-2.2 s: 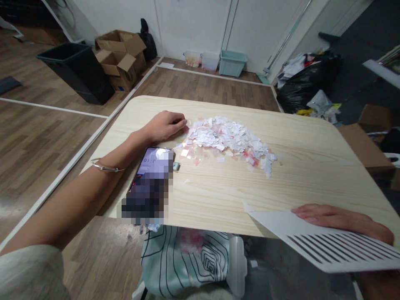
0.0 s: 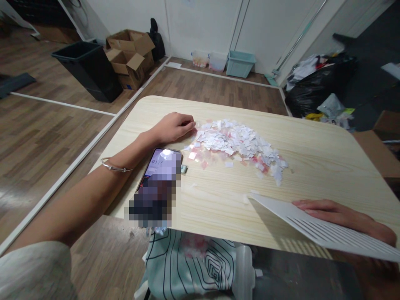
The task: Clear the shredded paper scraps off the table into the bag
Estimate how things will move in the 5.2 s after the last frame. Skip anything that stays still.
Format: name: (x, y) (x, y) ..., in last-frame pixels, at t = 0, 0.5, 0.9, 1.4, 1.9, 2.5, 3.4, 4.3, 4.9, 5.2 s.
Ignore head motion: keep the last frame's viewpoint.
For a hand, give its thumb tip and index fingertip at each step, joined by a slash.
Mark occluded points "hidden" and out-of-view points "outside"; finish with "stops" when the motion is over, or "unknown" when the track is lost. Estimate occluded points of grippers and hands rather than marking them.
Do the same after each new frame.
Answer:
white slotted plastic scraper: (320, 227) (326, 253) (324, 240) (332, 257) (351, 256) (349, 270) (317, 257) (305, 263) (301, 262) (302, 268)
right hand: (324, 231)/(305, 214) (330, 240)/(310, 229) (329, 233)/(309, 223) (346, 250)/(318, 233) (365, 248)/(336, 229) (352, 251)/(327, 240) (322, 243)/(297, 229) (305, 247)/(281, 234) (301, 249)/(280, 234) (309, 261)/(280, 244)

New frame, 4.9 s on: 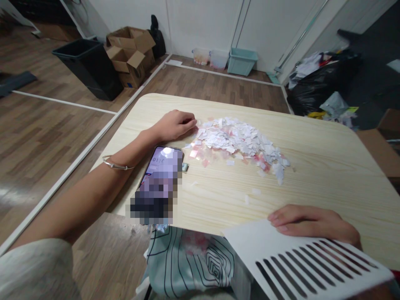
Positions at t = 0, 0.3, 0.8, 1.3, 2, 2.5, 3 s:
white slotted plastic scraper: (303, 260) (304, 266) (319, 225) (334, 244) (359, 270) (370, 285) (327, 233)
right hand: (303, 247)/(282, 232) (312, 259)/(282, 242) (346, 241)/(313, 221) (342, 231)/(319, 226) (363, 252)/(334, 240) (374, 255)/(344, 247) (331, 234)/(311, 216)

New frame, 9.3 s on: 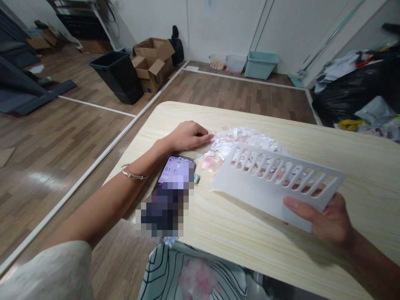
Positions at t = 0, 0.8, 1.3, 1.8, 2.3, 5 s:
white slotted plastic scraper: (277, 184) (271, 191) (271, 194) (287, 191) (267, 233) (296, 198)
right hand: (274, 194)/(272, 191) (273, 202)/(273, 199) (277, 202)/(275, 202) (287, 195)/(274, 183) (274, 223)/(255, 212) (297, 198)/(298, 200)

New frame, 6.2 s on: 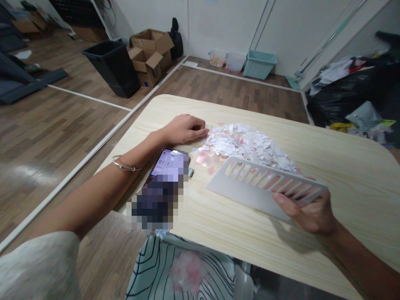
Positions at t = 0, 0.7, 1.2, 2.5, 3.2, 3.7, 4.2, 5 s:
white slotted plastic scraper: (266, 187) (254, 190) (250, 193) (248, 196) (248, 231) (244, 212) (273, 178) (259, 215)
right hand: (271, 190)/(269, 201) (262, 195)/(262, 206) (259, 199)/(260, 206) (262, 199)/(263, 209) (258, 235)/(273, 234) (254, 220)/(247, 220) (271, 184)/(265, 175) (284, 240)/(257, 219)

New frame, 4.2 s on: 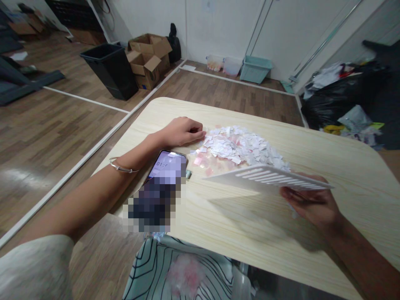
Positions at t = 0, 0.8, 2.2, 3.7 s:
white slotted plastic scraper: (269, 179) (255, 215) (253, 260) (368, 221)
right hand: (267, 184)/(262, 176) (279, 239)/(253, 219) outside/(257, 277) outside/(365, 211)

